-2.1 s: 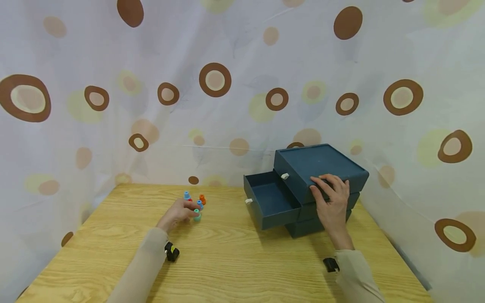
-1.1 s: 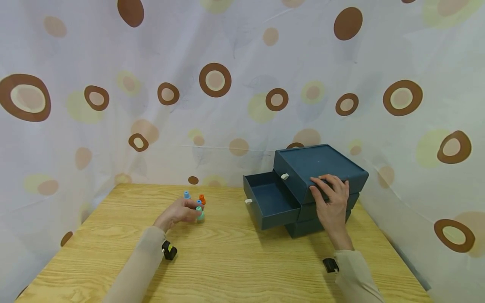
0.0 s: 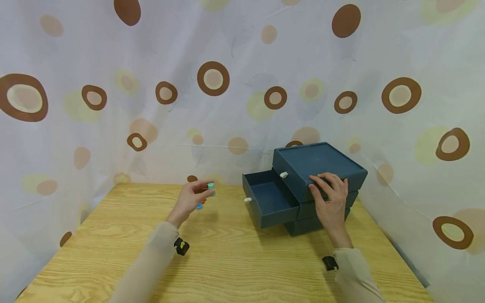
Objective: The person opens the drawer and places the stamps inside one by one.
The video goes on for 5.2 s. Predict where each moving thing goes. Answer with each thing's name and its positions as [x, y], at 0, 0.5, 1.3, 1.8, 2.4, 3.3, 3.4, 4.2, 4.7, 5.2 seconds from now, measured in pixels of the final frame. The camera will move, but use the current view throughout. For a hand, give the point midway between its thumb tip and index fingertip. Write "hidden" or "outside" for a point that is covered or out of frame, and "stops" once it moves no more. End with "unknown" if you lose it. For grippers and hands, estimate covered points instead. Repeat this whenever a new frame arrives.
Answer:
mint green stamp: [211, 189] [220, 181] [240, 181] [250, 181] [262, 183] [278, 189] [278, 190] [280, 198] [280, 198] [277, 204]
left hand: [221, 184] [229, 176] [248, 177] [257, 177] [269, 179] [284, 185] [285, 186] [286, 193] stops

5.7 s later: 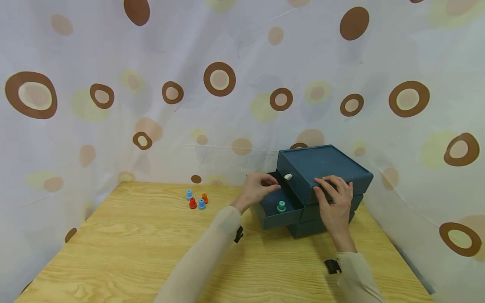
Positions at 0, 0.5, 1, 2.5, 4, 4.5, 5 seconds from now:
left hand: [283, 185] [266, 183] [252, 183] [226, 190] [212, 195] [212, 201] [213, 202]

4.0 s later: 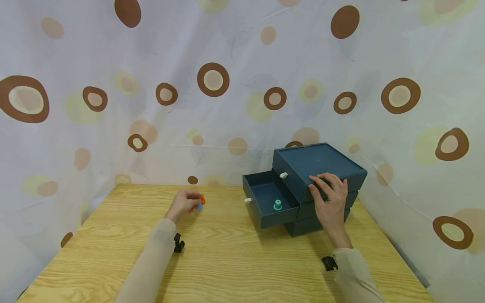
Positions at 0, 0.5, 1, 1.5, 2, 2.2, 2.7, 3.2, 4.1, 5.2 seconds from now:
light blue stamp: [199, 206] [200, 206] [201, 209] [202, 208] [208, 203] [211, 203] [215, 198] [219, 193] [227, 186] [240, 178]
left hand: [208, 196] [209, 201] [209, 202] [210, 202] [216, 197] [220, 198] [224, 191] [228, 186] [234, 182] [248, 174]

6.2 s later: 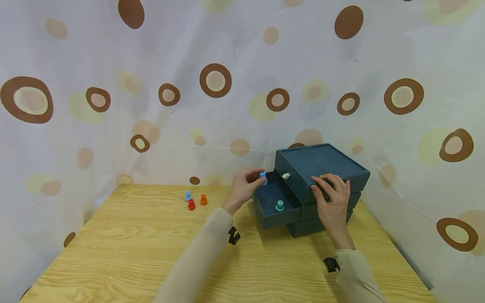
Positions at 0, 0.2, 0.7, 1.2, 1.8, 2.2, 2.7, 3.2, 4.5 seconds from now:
light blue stamp: [263, 178] [269, 180] [274, 183] [276, 185] [276, 185] [275, 191] [275, 194] [275, 199] [275, 199]
left hand: [271, 173] [276, 176] [281, 179] [282, 180] [282, 182] [282, 188] [282, 190] [282, 189] [268, 179]

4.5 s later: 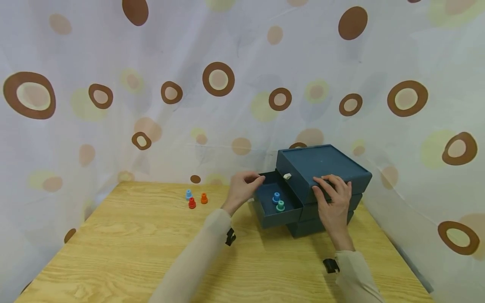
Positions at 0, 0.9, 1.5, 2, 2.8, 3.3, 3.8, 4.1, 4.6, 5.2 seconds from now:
left hand: [269, 178] [248, 181] [234, 181] [225, 184] [210, 187] [202, 190] [201, 193] [202, 194] [202, 196] [203, 199]

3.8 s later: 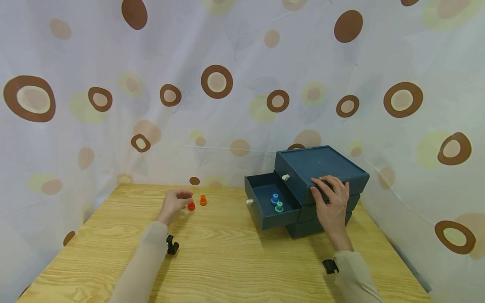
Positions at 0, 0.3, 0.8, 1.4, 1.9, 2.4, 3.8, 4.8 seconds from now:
red stamp: [191, 205] [191, 205] [191, 205] [191, 206] [192, 206] [192, 202] [205, 190] [221, 183]
left hand: [200, 195] [201, 195] [201, 198] [202, 200] [203, 201] [201, 198] [215, 187] [230, 179]

